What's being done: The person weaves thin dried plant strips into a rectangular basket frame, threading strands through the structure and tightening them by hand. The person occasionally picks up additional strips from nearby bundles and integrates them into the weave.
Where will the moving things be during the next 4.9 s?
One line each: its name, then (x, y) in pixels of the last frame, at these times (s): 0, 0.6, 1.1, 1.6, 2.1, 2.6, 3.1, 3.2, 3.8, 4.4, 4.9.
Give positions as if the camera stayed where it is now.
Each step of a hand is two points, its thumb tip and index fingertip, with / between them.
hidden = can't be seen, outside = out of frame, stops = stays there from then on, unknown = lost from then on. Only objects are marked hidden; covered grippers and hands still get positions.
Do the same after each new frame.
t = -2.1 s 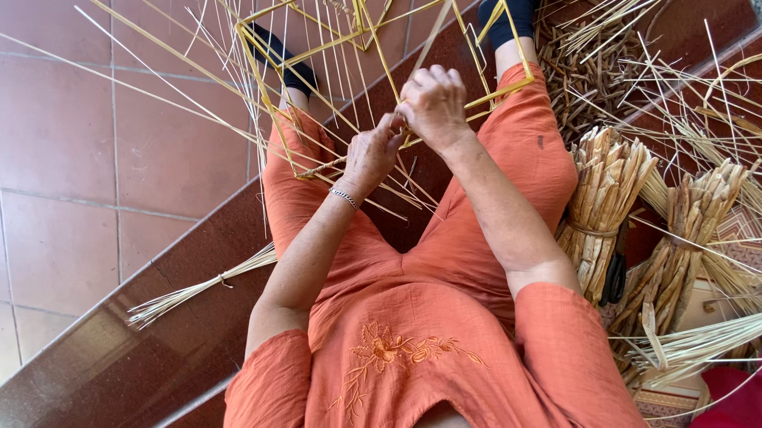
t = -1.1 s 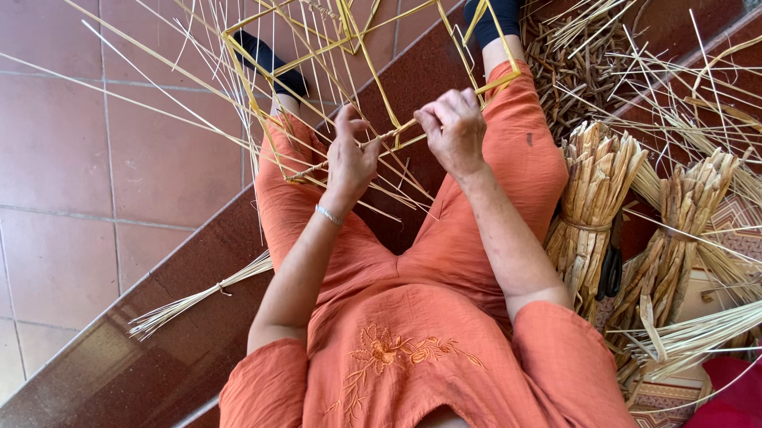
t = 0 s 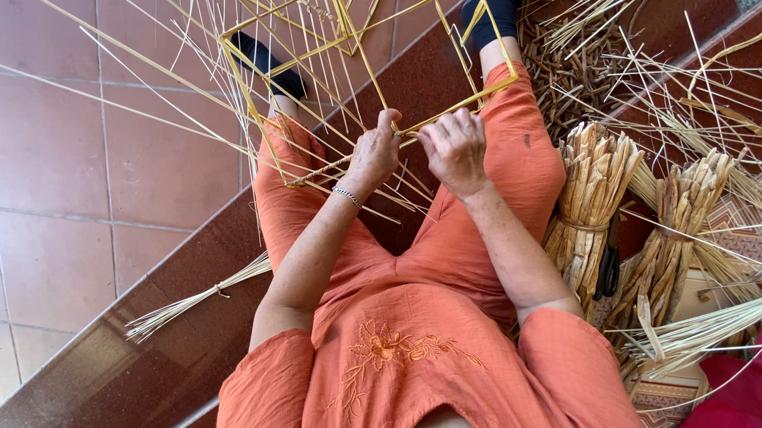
yellow rectangular basket frame: (363, 71) (359, 74) (368, 83) (407, 100) (397, 99) (394, 94) (399, 82) (389, 86) (355, 90) (346, 86) (346, 95)
flat tan dried plant strip: (411, 134) (422, 130) (427, 152) (455, 177) (454, 179) (449, 173) (445, 148) (441, 147) (410, 146) (405, 144) (403, 139)
thin pale reed: hidden hidden hidden hidden (260, 190) (237, 269) (39, 331) (83, 273) (386, 73) (378, 79) (383, 88)
left hand: (397, 136)/(392, 118) (399, 138)/(410, 127) (333, 198)/(335, 186) (277, 225)/(273, 228) (263, 245)/(266, 242) (218, 370)/(222, 367) (144, 313)/(146, 305) (217, 261)/(224, 251) (403, 123)/(405, 120) (393, 113)/(393, 114) (395, 130)/(393, 126)
right hand: (413, 133)/(425, 132) (433, 121)/(439, 127) (431, 157)/(431, 155) (458, 176)/(459, 170) (454, 181)/(455, 172) (450, 173)/(451, 166) (449, 153)/(450, 150) (445, 153)/(446, 152) (417, 153)/(415, 150) (412, 149)/(412, 152) (417, 134)/(418, 145)

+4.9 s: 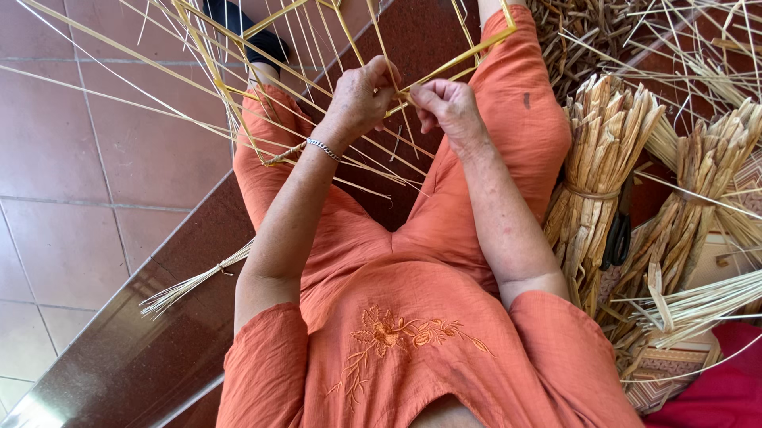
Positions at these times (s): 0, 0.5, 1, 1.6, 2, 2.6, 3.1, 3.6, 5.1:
yellow rectangular basket frame: (339, 45) (330, 47) (385, 35) (399, 19) (392, 21) (395, 18) (362, 15) (342, 24) (344, 29)
flat tan dried plant strip: hidden hidden hidden hidden hidden outside (623, 210) (501, 124) (404, 130)
left hand: (394, 84)/(391, 80) (410, 82)/(405, 81) (408, 95)/(399, 90) (406, 92)/(399, 86) (404, 96)/(397, 90) (405, 91)/(397, 84) (408, 82)/(403, 76) stops
right hand: (417, 88)/(418, 101) (432, 83)/(419, 92) (609, 217)/(603, 216) (644, 234)/(650, 241) (632, 262)/(639, 255) (750, 282)/(750, 283) (618, 213)/(641, 202) (516, 90)/(517, 82) (406, 106)/(407, 103)

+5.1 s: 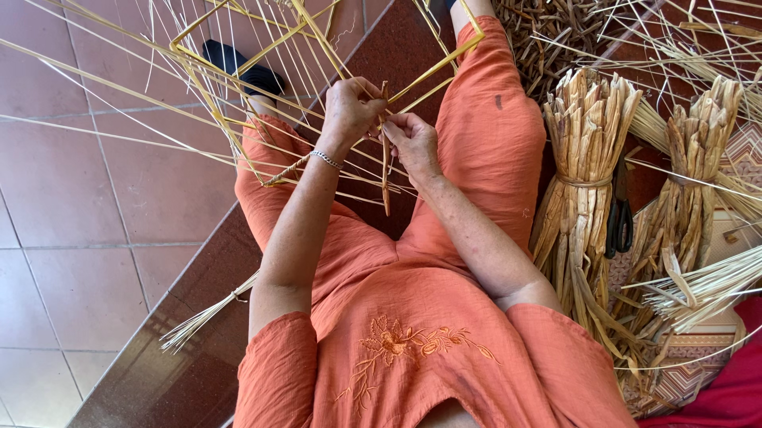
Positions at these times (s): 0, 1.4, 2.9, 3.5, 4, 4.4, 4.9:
yellow rectangular basket frame: (316, 62) (321, 61) (318, 67) (325, 86) (394, 70) (395, 68) (388, 63)
flat tan dried plant strip: (386, 149) (387, 74) (412, 112) (406, 122) (478, 141) (492, 149) (493, 153)
left hand: (383, 100)/(380, 98) (388, 114)/(390, 102) (393, 120)/(402, 111) (242, 192)/(244, 180) (272, 222)/(275, 219) (310, 215)/(307, 214) (308, 229)/(310, 227)
right hand: (385, 125)/(386, 122) (410, 123)/(409, 93) (421, 93)/(426, 98) (407, 129)/(405, 128) (473, 132)/(478, 141) (479, 128)/(483, 141) (477, 123)/(480, 134)

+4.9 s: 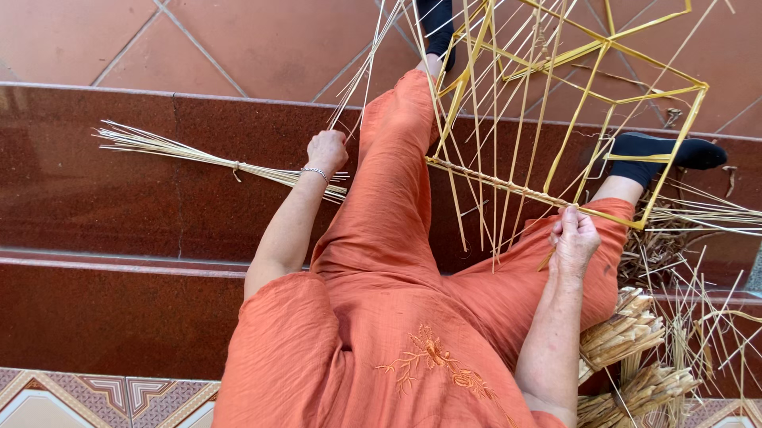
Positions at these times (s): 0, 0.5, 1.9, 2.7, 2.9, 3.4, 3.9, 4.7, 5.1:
yellow rectangular basket frame: (562, 113) (560, 104) (549, 68) (553, 65) (551, 64) (559, 62) (556, 63) (525, 69) (540, 65)
flat tan dried plant strip: (560, 232) (557, 229) (547, 167) (545, 159) (553, 168) (556, 183) (572, 151) (554, 132) (519, 161)
thin pale reed: (357, 81) (378, 81) (635, 82) (607, 72) (597, 80) (590, 79) (594, 83) (570, 93) (573, 84)
left hand: (341, 147)/(343, 146) (337, 161)/(339, 162) (617, 111)/(624, 107) (586, 106)/(587, 106) (568, 131)/(569, 128) (558, 147)/(553, 143) (564, 149)/(563, 141) (544, 143)/(549, 141) (545, 144)/(543, 144)
right hand: (571, 205)/(564, 213) (569, 201)/(562, 208) (548, 172)/(541, 174) (546, 169)/(538, 174) (560, 170)/(550, 175) (563, 177)/(556, 176) (579, 156)/(575, 155) (532, 161)/(529, 158) (539, 163)/(548, 161)

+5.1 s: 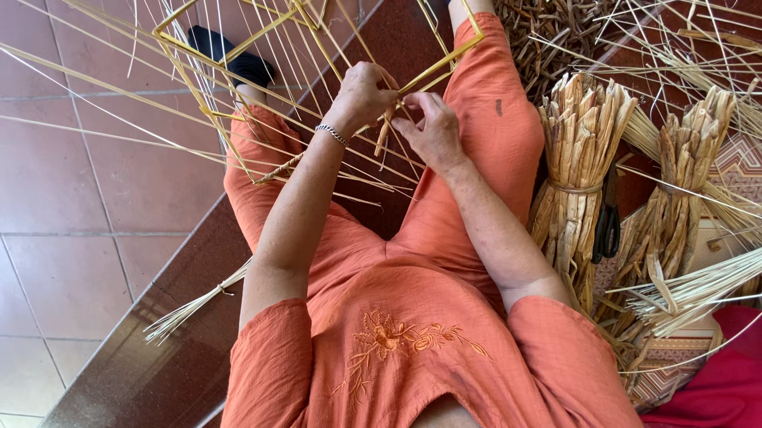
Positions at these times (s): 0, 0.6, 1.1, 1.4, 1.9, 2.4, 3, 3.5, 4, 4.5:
yellow rectangular basket frame: (312, 59) (313, 61) (312, 66) (314, 63) (315, 61) (308, 61) (316, 61) (307, 64) (349, 77) (374, 64)
flat tan dried plant strip: (385, 131) (401, 110) (400, 115) (434, 106) (411, 69) (414, 102) (419, 75) (411, 102) (438, 137) (478, 145)
thin pale reed: (357, 36) (338, 54) (352, 45) (360, 36) (392, 38) (386, 37) (378, 32) (358, 42) hidden hidden
left hand: (392, 96)/(394, 95) (391, 88)/(394, 92) (386, 98)/(397, 89) (404, 110)/(398, 89) (402, 103)/(397, 89) (402, 109)/(402, 106) (409, 109)/(406, 90) (398, 106)/(396, 86) (193, 226)/(189, 220) (281, 231)/(277, 227)
right hand: (395, 120)/(405, 108) (407, 115)/(410, 117) (402, 122)/(404, 129) (438, 90)/(425, 88) (410, 50)/(419, 55) (417, 116)/(421, 104) (407, 70)/(422, 67) (411, 107)/(416, 101) (441, 136)/(438, 134) (472, 124)/(468, 131)

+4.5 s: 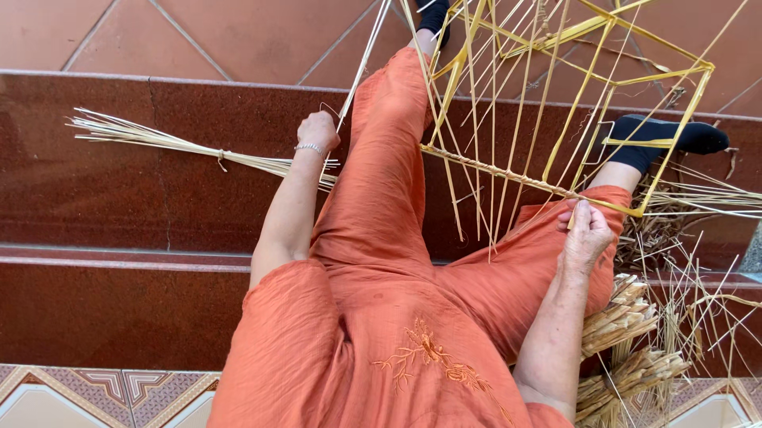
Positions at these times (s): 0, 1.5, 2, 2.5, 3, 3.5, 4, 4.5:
yellow rectangular basket frame: (562, 95) (568, 75) (549, 52) (558, 32) (544, 27) (565, 24) (585, 24) (627, 63)
flat tan dried plant strip: (573, 216) (574, 186) (565, 151) (575, 136) (562, 132) (587, 123) (610, 117) (597, 126)
thin pale reed: (363, 65) (23, 78) (336, 64) (652, 50) (644, 34) (628, 45) hidden hidden
left hand: (330, 134)/(326, 127) outside (498, 62)/(513, 60) (632, 81)/(635, 84) (630, 56)/(630, 58) (601, 101)/(596, 100) (592, 118)/(587, 109) (583, 133)/(585, 125)
right hand: (585, 200)/(574, 201) (582, 177)/(571, 179) (565, 151)/(561, 153) (577, 141)/(572, 142) (561, 141)/(561, 136) (590, 130)/(592, 131) (618, 119)/(633, 117) (614, 151)/(631, 153)

